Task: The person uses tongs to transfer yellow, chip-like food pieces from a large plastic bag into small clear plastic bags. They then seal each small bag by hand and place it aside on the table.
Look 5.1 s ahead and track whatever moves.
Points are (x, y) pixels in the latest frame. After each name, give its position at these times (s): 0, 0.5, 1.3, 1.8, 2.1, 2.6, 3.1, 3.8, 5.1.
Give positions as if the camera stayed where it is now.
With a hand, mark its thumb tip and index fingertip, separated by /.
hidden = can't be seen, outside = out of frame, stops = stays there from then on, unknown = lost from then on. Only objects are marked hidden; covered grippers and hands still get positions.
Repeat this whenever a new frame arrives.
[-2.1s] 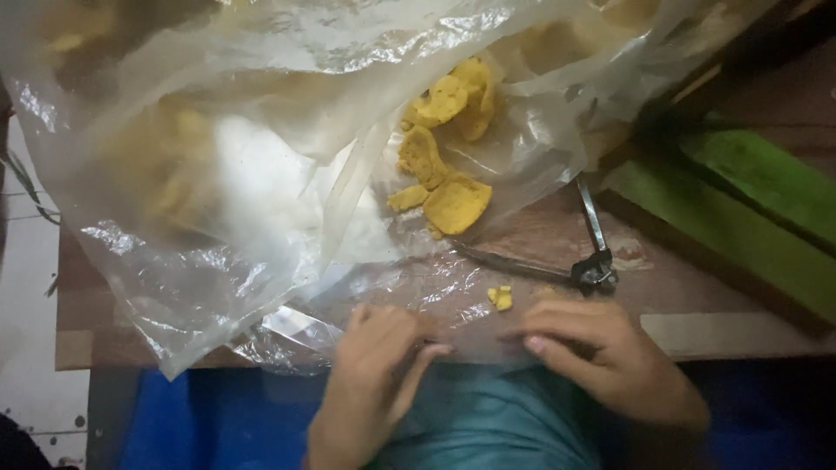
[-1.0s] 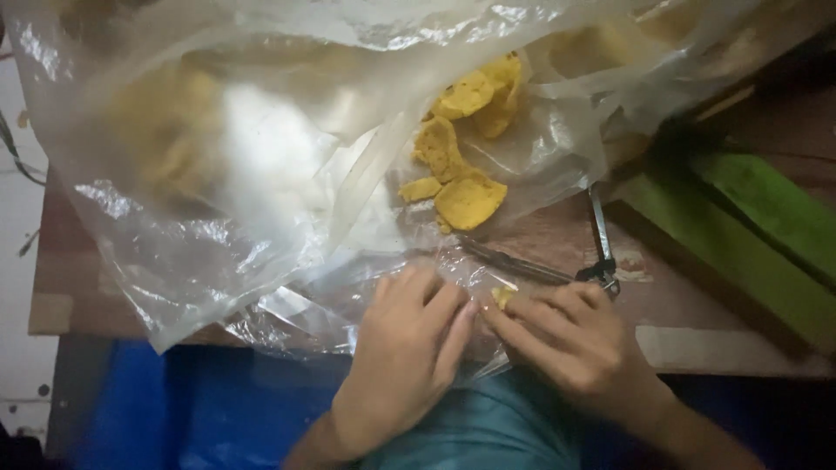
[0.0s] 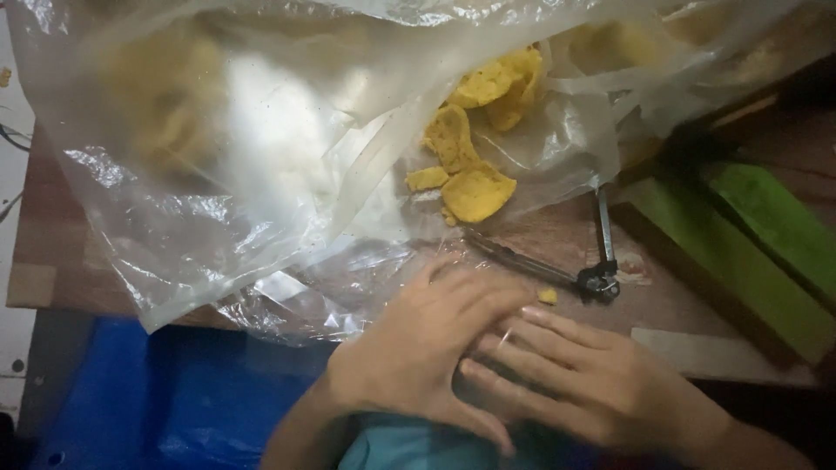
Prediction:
metal tongs with black tips: (570, 265) (570, 265) (642, 290) (589, 250) (572, 239) (544, 231) (603, 324) (563, 330) (606, 330)
small clear plastic bag: (483, 342) (452, 343) (429, 292) (430, 291) (429, 290) (425, 288) (458, 302) (497, 320) (446, 295)
rounded yellow chip: (478, 193) (478, 193) (478, 193) (478, 193) (478, 193) (486, 185) (513, 314) (466, 299) (380, 293)
left hand: (505, 457)/(536, 296) (488, 352)/(479, 297) (443, 306)/(421, 255) (447, 308)/(420, 251) (442, 305)/(417, 251) (452, 307)/(409, 234) (468, 316)/(451, 240) (489, 325)/(509, 282) (443, 279)/(399, 235)
right hand: (515, 426)/(476, 380) (601, 413)/(564, 384) (641, 334)/(670, 333) (577, 280)/(606, 201) (563, 275)/(576, 194) (566, 264)/(566, 220) (620, 347)/(599, 318) (563, 356)/(537, 317) (631, 370)/(621, 274)

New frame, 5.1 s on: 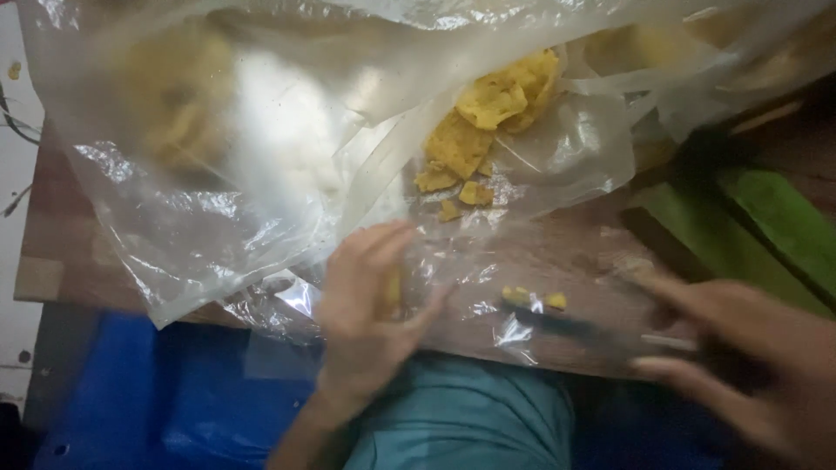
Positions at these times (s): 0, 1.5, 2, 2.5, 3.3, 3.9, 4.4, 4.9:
metal tongs with black tips: (620, 333) (645, 328) (593, 319) (655, 340) (538, 99) (550, 157) (640, 183) (620, 145)
small clear plastic bag: (457, 294) (487, 300) (501, 307) (449, 297) (452, 347) (460, 329) stops
rounded yellow chip: (389, 290) (420, 292) hidden hidden (455, 393) (461, 372) (458, 374) (452, 375)
speckled yellow chip: (457, 144) (546, 297) (480, 301) (414, 307) (439, 348) (451, 327) stops
broad yellow chip: hidden hidden hidden hidden hidden (549, 115) (549, 115) (570, 86)
curled yellow chip: (491, 101) (491, 101) (491, 101) (491, 101) (467, 132) (474, 159) (471, 167) (471, 167)
left hand: (454, 278)/(411, 232) (478, 291)/(438, 234) (495, 302)/(476, 259) (468, 304)/(439, 260) (441, 376)/(455, 302) (455, 332)/(464, 291) (441, 326)/(456, 292) (448, 337)/(459, 290)
right hand: (645, 374)/(638, 276) (675, 354)/(650, 322) (628, 362)/(608, 304) (729, 391)/(716, 306) (539, 109)/(548, 49) (569, 190)/(582, 144) (624, 209)/(659, 151) (635, 174)/(642, 140)

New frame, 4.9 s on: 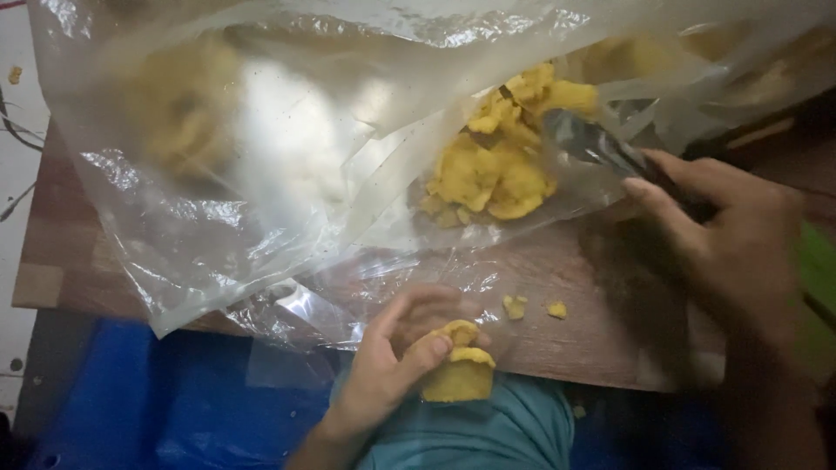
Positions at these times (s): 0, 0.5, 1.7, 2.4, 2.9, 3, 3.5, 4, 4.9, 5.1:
metal tongs with black tips: (617, 157) (678, 248) (655, 371) (633, 370) (626, 391) (624, 396) (619, 413) (624, 376) (639, 361) (642, 358)
small clear plastic bag: (460, 337) (456, 347) (535, 378) (538, 361) (525, 372) (525, 386) (496, 410) (514, 396) (529, 379) (527, 349)
rounded yellow chip: (458, 377) (462, 386) (476, 392) (475, 406) (473, 417) (464, 431) (433, 453) (475, 437) (477, 394) hidden
speckled yellow chip: (457, 334) (449, 351) (464, 381) (473, 358) (454, 378) (451, 381) (456, 383) (461, 384) (474, 373) hidden
broad yellow chip: (570, 101) (606, 210) (559, 354) (534, 357) (524, 351) (529, 370) (507, 397) (514, 366) (531, 361) (514, 335)
left hand: (452, 341)/(461, 296) (478, 374)/(481, 305) (501, 424)/(514, 359) (514, 382)/(524, 315) (493, 403)/(515, 349) (487, 413)/(503, 382) (466, 413)/(477, 419) (496, 408)/(525, 337) (510, 435)/(529, 318) (514, 379)/(495, 297)
right hand: (632, 185)/(638, 153) (722, 276)/(695, 240) (728, 395)/(660, 331) (675, 419)/(639, 326) unknown

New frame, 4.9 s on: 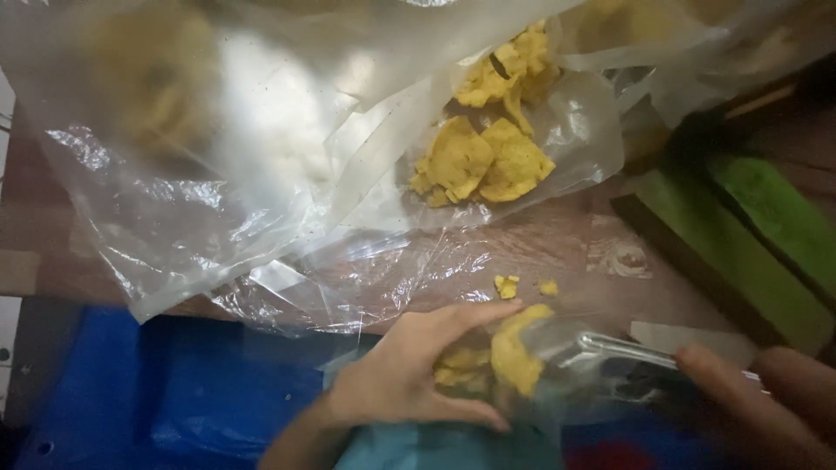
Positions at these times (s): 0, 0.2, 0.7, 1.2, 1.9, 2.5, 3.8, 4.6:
metal tongs with black tips: (629, 343) (632, 340) (572, 351) (572, 347) (558, 220) (548, 123) (731, 233) (602, 290)
small clear plastic bag: (516, 366) (514, 335) (506, 340) (486, 326) (436, 298) (439, 299) (450, 308) (439, 294)
rounded yellow chip: (464, 381) hidden hidden hidden (423, 330) (452, 345) (446, 347) (438, 340)
speckled yellow chip: (461, 360) hidden hidden hidden (416, 318) (425, 319) (423, 328) (418, 321)
broad yellow chip: (517, 349) (501, 322) (465, 335) (455, 306) (428, 281) (435, 287) (432, 309) (432, 296)
small yellow chip: (479, 85) (479, 85) (479, 85) (479, 85) (479, 85) (479, 85) (483, 290) (459, 257)
left hand: (497, 422)/(516, 304) (502, 365)/(482, 283) (499, 343)/(471, 283) (490, 342)/(448, 278) (455, 313)/(415, 252) (448, 330)/(403, 257) (451, 350)/(412, 274) (443, 339)/(408, 264)

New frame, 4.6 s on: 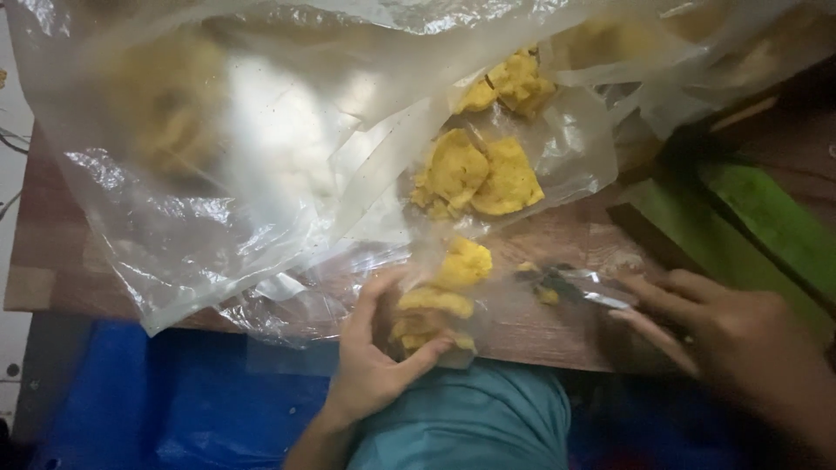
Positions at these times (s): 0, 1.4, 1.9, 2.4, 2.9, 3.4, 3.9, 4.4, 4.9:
metal tongs with black tips: (601, 294) (599, 276) (667, 255) stops
small clear plastic bag: (441, 300) (488, 314) (530, 333) (521, 337) (520, 326) (520, 322) (519, 320) (529, 310) (587, 286)
rounded yellow chip: (441, 346) (483, 359) (503, 366) (523, 372) (523, 366) (520, 365) (525, 359) (530, 344) (649, 337)
speckled yellow chip: (422, 328) (470, 346) (481, 348) (494, 351) (506, 354) (504, 351) (508, 346) (510, 333) (635, 321)
broad yellow chip: (435, 303) (477, 323) (531, 338) (521, 346) (512, 337) (505, 333) (503, 316) (516, 309) (567, 283)
small yellow chip: (461, 264) (504, 283) (543, 315) (523, 322) (525, 308) (523, 307) (518, 288) (535, 282) (590, 284)
left hand: (447, 345)/(412, 272) (496, 362)/(469, 272) (547, 379)/(530, 299) (512, 300)/(506, 297) (478, 294)/(488, 294) (472, 288)/(473, 279) (454, 268)/(467, 259) (480, 286)/(468, 257) (533, 261)/(532, 260)
right hand: (631, 326)/(618, 278) (560, 300)/(624, 214) (557, 302)/(550, 280) (527, 306)/(527, 296) (579, 290)/(570, 290) (584, 281)/(589, 274) (571, 270)/(570, 267) (591, 272)/(601, 270) (659, 280)/(665, 282)

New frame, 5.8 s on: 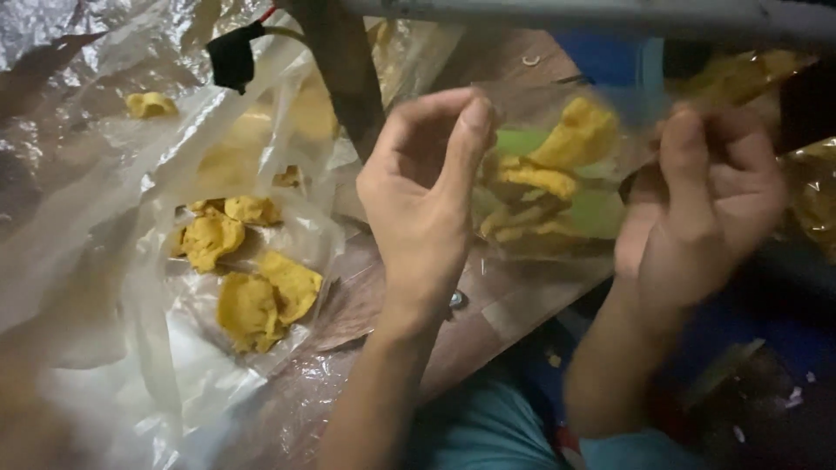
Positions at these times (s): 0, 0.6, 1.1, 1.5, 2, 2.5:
small clear plastic bag: (555, 170) (550, 142) (545, 162) (478, 274) (411, 335) (454, 345)
rounded yellow chip: (536, 228) (531, 208) (523, 221) hidden hidden hidden
speckled yellow chip: (520, 209) (519, 188) (508, 204) hidden hidden hidden
broad yellow chip: (533, 176) (535, 144) (522, 171) hidden hidden hidden
small yellow chip: (579, 133) (582, 91) (567, 126) (478, 274) (468, 305) (457, 339)
left hand: (477, 110)/(475, 99) (478, 63)/(476, 62) (463, 110)/(464, 98) (403, 265)/(403, 263) (417, 324)/(409, 312) (411, 347)/(411, 334)
right hand: (677, 119)/(679, 119) (692, 76)/(694, 82) (662, 113)/(671, 111) (569, 252)/(572, 217) (411, 328)/(420, 310) (501, 318)/(509, 315)

